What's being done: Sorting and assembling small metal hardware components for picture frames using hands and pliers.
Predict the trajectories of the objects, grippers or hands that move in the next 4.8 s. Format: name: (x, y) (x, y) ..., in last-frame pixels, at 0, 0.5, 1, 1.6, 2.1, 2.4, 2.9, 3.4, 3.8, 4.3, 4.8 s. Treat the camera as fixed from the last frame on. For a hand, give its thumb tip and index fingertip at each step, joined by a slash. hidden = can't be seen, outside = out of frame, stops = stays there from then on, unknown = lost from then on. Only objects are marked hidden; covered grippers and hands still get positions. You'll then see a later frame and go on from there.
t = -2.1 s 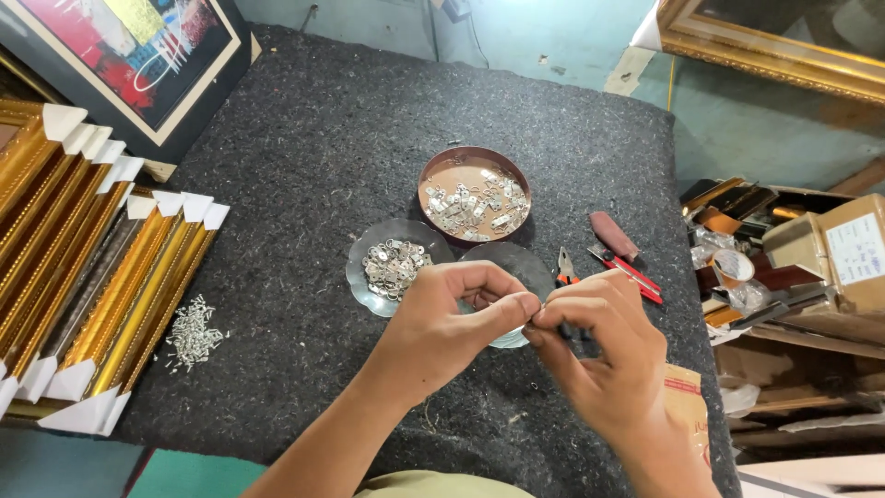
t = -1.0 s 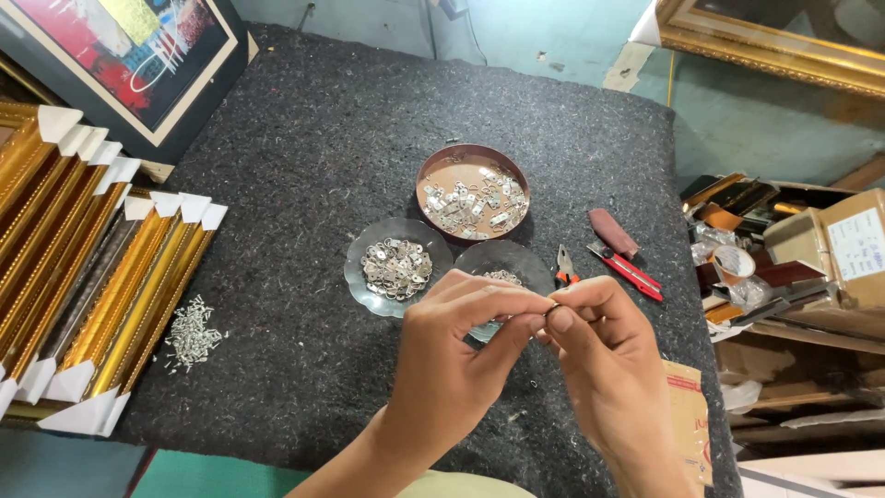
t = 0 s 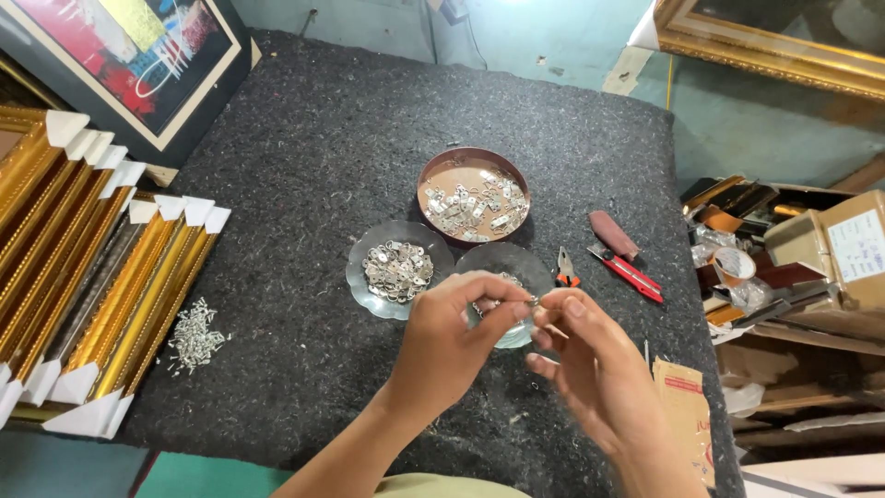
orange-and-black pliers: (567, 278) (567, 278) (578, 276) (597, 302) (476, 377) (420, 376) (376, 394) (416, 390) (521, 365) (592, 315) (573, 274)
small metal ring hanger: (534, 302) (485, 326) (483, 292) (477, 309) (439, 314) (379, 311) (342, 317) (377, 300) hidden hidden hidden
left hand: (524, 308)/(526, 308) (481, 335)/(481, 337) (469, 302)/(478, 301) (467, 317)/(473, 312) (427, 306)/(431, 302) (367, 304)/(370, 302) (326, 306)/(328, 303) (368, 300)/(374, 308) (447, 265)/(462, 277) (466, 242)/(472, 248) (468, 224)/(472, 227)
right hand: (568, 306)/(551, 309) (589, 326)/(580, 320) (567, 313)/(575, 299) (607, 315)/(575, 313) (491, 394)/(453, 412) (436, 393)/(421, 422) (374, 406)/(379, 447) (410, 415)/(391, 398) (520, 376)/(491, 367) (582, 334)/(587, 350) (565, 277)/(569, 260)

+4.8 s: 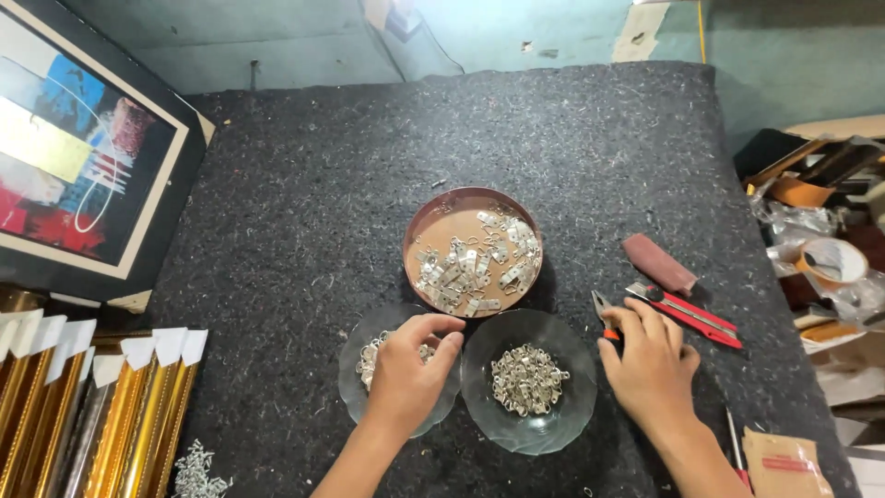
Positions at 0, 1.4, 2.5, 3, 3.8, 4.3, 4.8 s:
small metal ring hanger: hidden hidden (478, 229) (459, 347) outside outside outside
left hand: (458, 334)/(465, 328) (508, 253)/(499, 237) (474, 228)/(478, 234) (456, 350)/(460, 357) outside outside outside
right hand: (602, 345)/(605, 317) (586, 309)/(590, 291) (588, 310)/(592, 292) (588, 313)/(593, 301) outside outside outside

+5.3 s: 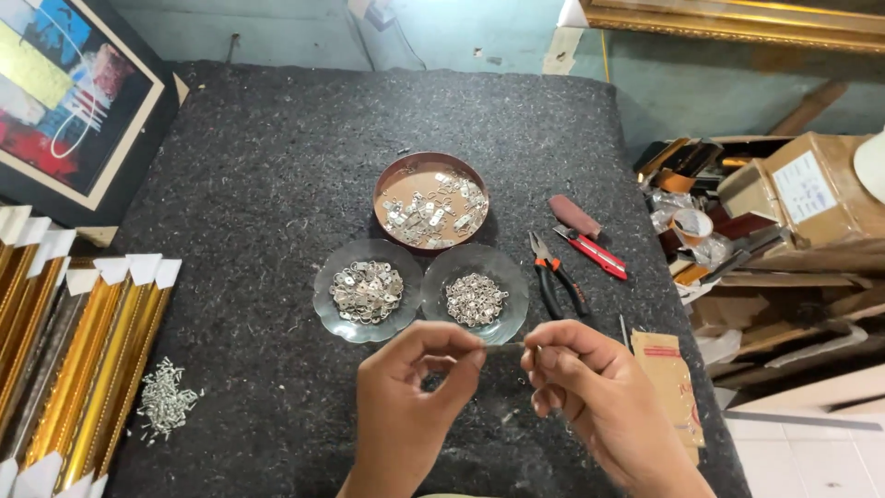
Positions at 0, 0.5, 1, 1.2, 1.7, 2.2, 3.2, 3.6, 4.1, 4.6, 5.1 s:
small metal ring hanger: (503, 347) (529, 345) (532, 348) (532, 354) (520, 373) (536, 372) (540, 362) (543, 354) (551, 355) (556, 357) (550, 346)
left hand: (479, 355)/(480, 348) (518, 347)/(500, 370) (519, 349)/(504, 371) (519, 354)/(508, 373) (513, 378)/(502, 393) (520, 380)/(524, 375) (532, 380)/(530, 375) (540, 361)/(526, 370) (554, 370)/(546, 359) (556, 372)/(540, 360) (543, 365)/(529, 345)
right hand: (544, 352)/(526, 347) (545, 343)/(543, 356) (535, 349)/(540, 328) (532, 363)/(532, 342) (545, 361)/(538, 389) (545, 365)/(548, 385) (559, 355)/(547, 358) (565, 353)/(548, 348) (568, 357)/(553, 358) (578, 356)/(564, 367) (575, 347)/(561, 358)

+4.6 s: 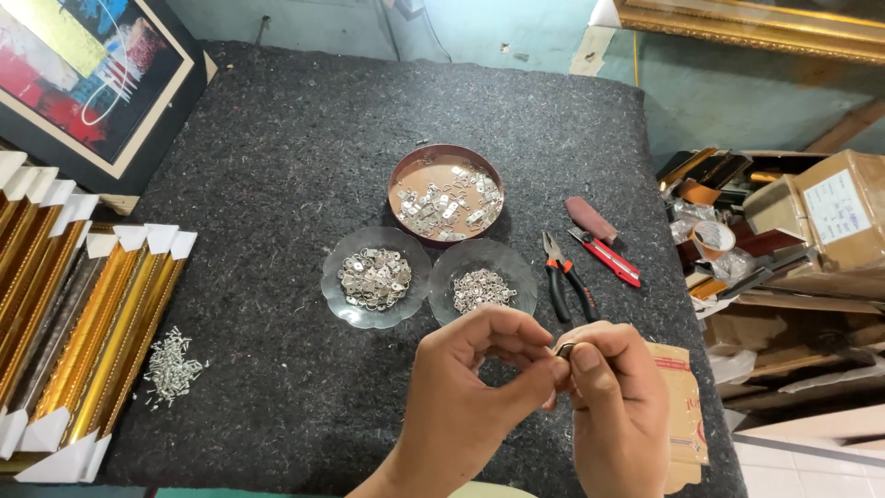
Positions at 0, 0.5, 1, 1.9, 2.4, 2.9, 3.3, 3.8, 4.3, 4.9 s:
orange-and-black pliers: (559, 263) (559, 263) (559, 263) (563, 262) (558, 327) (532, 385) (522, 399) (521, 405) (531, 394) (561, 364)
small metal ring hanger: (564, 350) (559, 339) (541, 334) (446, 341) (459, 336) (478, 339) (463, 352) (458, 362) (464, 367) (468, 324)
left hand: (563, 364)/(547, 350) (550, 357)/(537, 336) (531, 339)/(506, 323) (435, 346)/(420, 337) (449, 326)/(441, 318) (467, 332)/(460, 317) (451, 344)/(445, 332) (449, 357)/(434, 354) (454, 372)/(438, 365) (462, 323)/(447, 317)
right hand: (587, 352)/(571, 362) (584, 343)/(569, 353) (553, 339)/(550, 368) (570, 274)/(566, 284) (569, 347)/(546, 329) (523, 419)/(534, 401) (515, 434)/(525, 418) (519, 437)/(531, 429) (536, 430)/(545, 419) (564, 383)/(550, 389)

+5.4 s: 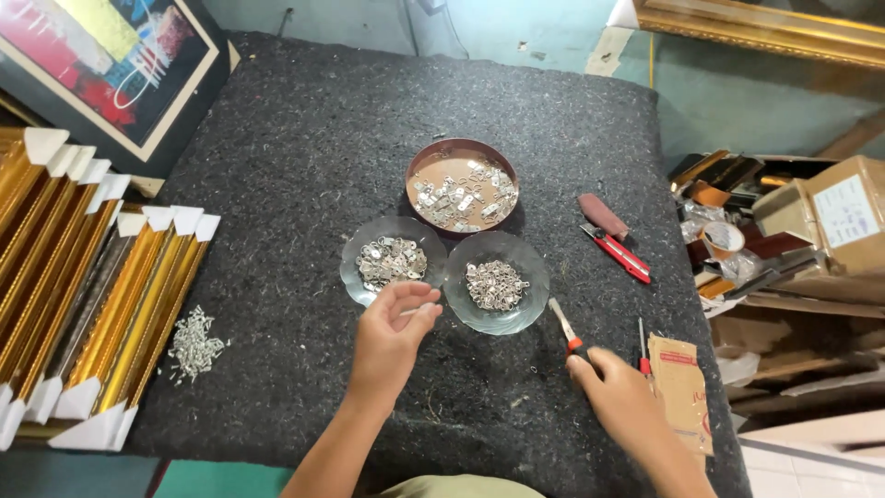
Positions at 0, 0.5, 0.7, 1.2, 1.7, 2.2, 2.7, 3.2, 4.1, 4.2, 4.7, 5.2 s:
orange-and-black pliers: (574, 343) (574, 288) stops
small metal hanger plate: hidden hidden hidden (419, 239) (472, 187) (478, 177) (483, 168) (499, 156) (422, 248) (423, 252) (372, 311) (382, 335)
left hand: (433, 307)/(434, 293) (369, 304)/(375, 298) (331, 302)/(339, 299) (296, 287)/(305, 286) (334, 247)/(341, 250) (405, 189)/(409, 194) (455, 165)/(457, 158) (451, 171)/(459, 172) (414, 236)/(416, 240) (407, 244)/(411, 248) (371, 301)/(377, 304) (374, 324)/(368, 321)
right hand: (573, 357)/(584, 386) (495, 278)/(501, 263) (464, 275)/(475, 262) (434, 236)/(435, 242) (476, 187)/(476, 193) (464, 194)/(473, 181) (488, 168)/(492, 175) (505, 155)/(505, 166) (441, 247)/(435, 246) (440, 255)/(436, 254) (393, 309)/(404, 298) (403, 323)/(424, 295)

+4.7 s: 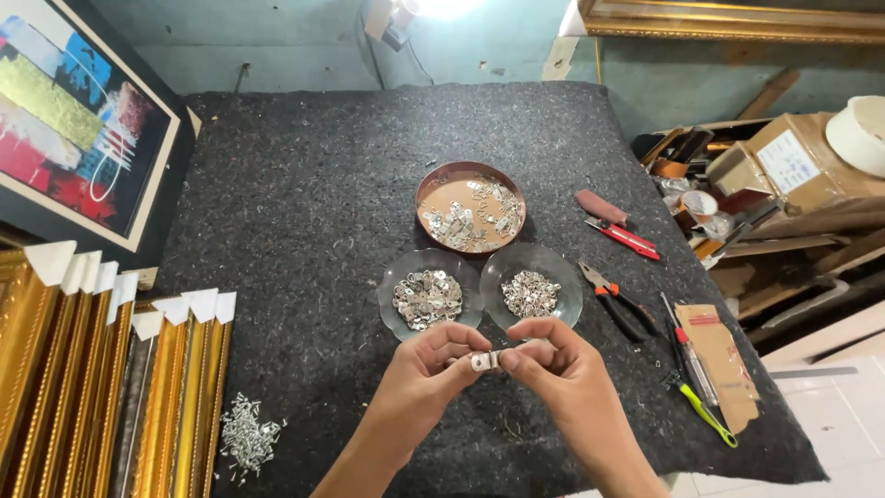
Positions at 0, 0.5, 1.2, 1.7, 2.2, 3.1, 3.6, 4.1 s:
small metal hanger plate: (485, 361) (516, 384) (611, 311) (654, 297) (662, 310) (650, 314) (652, 323) (643, 321)
left hand: (488, 352)/(490, 353) (520, 376)/(514, 375) (619, 319)/(615, 313) (664, 308)/(658, 307) (678, 316)/(667, 320) (654, 326)/(628, 316) (655, 331)/(627, 321) (648, 325)/(629, 321)
right hand: (505, 354)/(508, 340) (526, 366)/(525, 331) (613, 305)/(636, 289) (662, 300)/(658, 277) (664, 314)/(688, 301) (665, 320)/(666, 296) (662, 321)/(686, 308) (657, 311)/(658, 306)

